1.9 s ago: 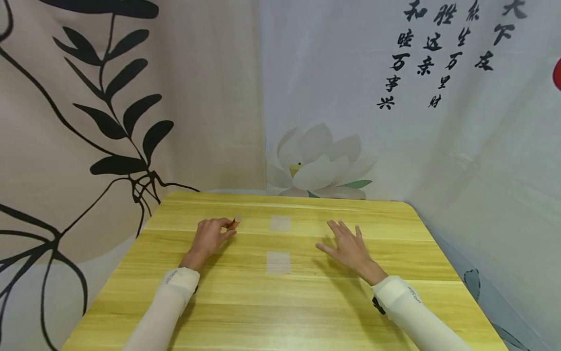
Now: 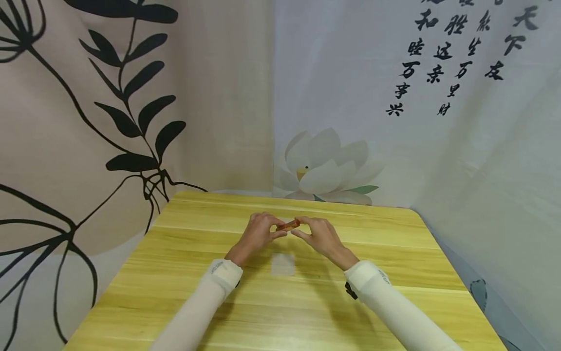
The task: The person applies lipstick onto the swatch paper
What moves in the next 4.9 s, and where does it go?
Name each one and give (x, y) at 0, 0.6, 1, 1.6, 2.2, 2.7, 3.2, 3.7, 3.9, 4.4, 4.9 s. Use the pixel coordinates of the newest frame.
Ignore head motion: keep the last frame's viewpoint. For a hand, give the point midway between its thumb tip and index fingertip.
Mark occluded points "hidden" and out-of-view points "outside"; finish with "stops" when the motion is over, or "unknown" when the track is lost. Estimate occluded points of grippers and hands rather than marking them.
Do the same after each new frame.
orange lipstick cap: (294, 223) (294, 224) (294, 227) (295, 228) (301, 227) (307, 227) (322, 225) (338, 230) (341, 233) (341, 237) (340, 238)
left hand: (281, 231) (281, 231) (282, 233) (283, 235) (279, 235) (274, 235) (269, 231) stops
right hand: (289, 225) (286, 228) (287, 229) (288, 230) (295, 228) (301, 227) (316, 225) (329, 233) (331, 235) (331, 240) (325, 228)

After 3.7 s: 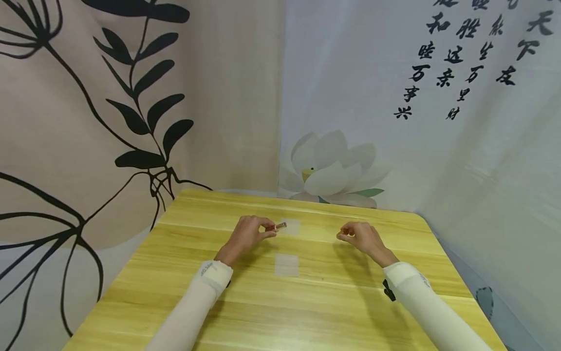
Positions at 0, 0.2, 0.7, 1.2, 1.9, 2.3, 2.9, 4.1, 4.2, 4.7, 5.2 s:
lipstick tube: (276, 226) (277, 227) (276, 228) (279, 227) (290, 225) (289, 226) (291, 227) stops
left hand: (272, 233) (272, 233) (272, 233) (275, 233) (286, 231) stops
right hand: (334, 235) (335, 237) (336, 242) (330, 230) (291, 222) stops

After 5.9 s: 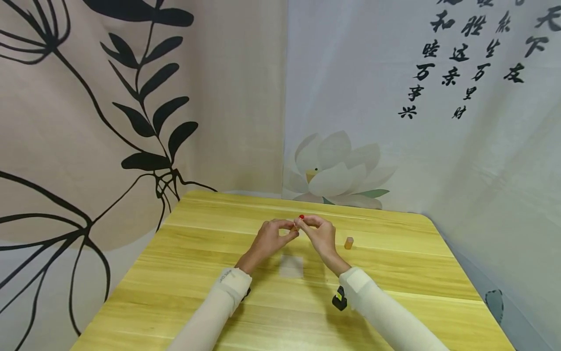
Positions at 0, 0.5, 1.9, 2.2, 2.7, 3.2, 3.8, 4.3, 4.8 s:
lipstick tube: (297, 224) (297, 224) (285, 216) (285, 219) (289, 220) (291, 222) (291, 224) (289, 226) (288, 230)
left hand: (292, 230) (291, 229) (281, 218) (280, 220) (284, 220) (286, 220) (286, 223) (283, 227) (283, 230)

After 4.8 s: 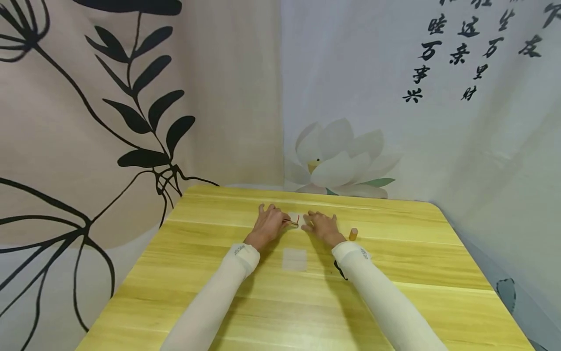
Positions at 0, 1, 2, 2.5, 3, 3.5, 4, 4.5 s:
lipstick tube: (290, 223) (287, 219) (287, 244) (290, 248) (290, 250) (290, 256) (290, 264) (286, 245)
left hand: (285, 224) (279, 219) (280, 244) (284, 246) (283, 249) (283, 257) (283, 263) (279, 243)
right hand: (297, 222) (299, 222) (296, 257) stops

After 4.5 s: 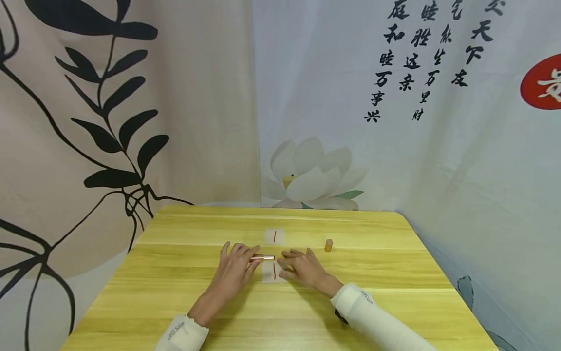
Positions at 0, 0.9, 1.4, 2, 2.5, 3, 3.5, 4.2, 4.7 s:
lipstick tube: (263, 257) (270, 241) (273, 241) (275, 241) (276, 242) stops
left hand: (256, 257) (263, 245) (267, 245) (271, 249) (273, 249) (273, 248) (272, 248) (272, 248) (272, 253)
right hand: (274, 267) (270, 241) (272, 239) (273, 239) (275, 239) (274, 239) (273, 238) (281, 236) (319, 239)

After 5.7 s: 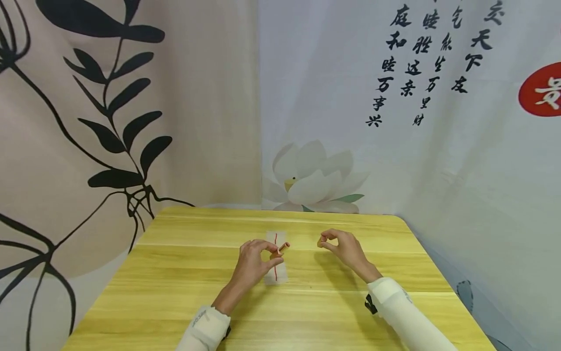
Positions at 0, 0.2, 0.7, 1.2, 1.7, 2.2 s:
orange lipstick cap: (323, 240) (312, 237) (296, 235) (292, 239) (288, 244) (288, 244)
right hand: (315, 240) (307, 236) (291, 234) (289, 236) (285, 240) (283, 242)

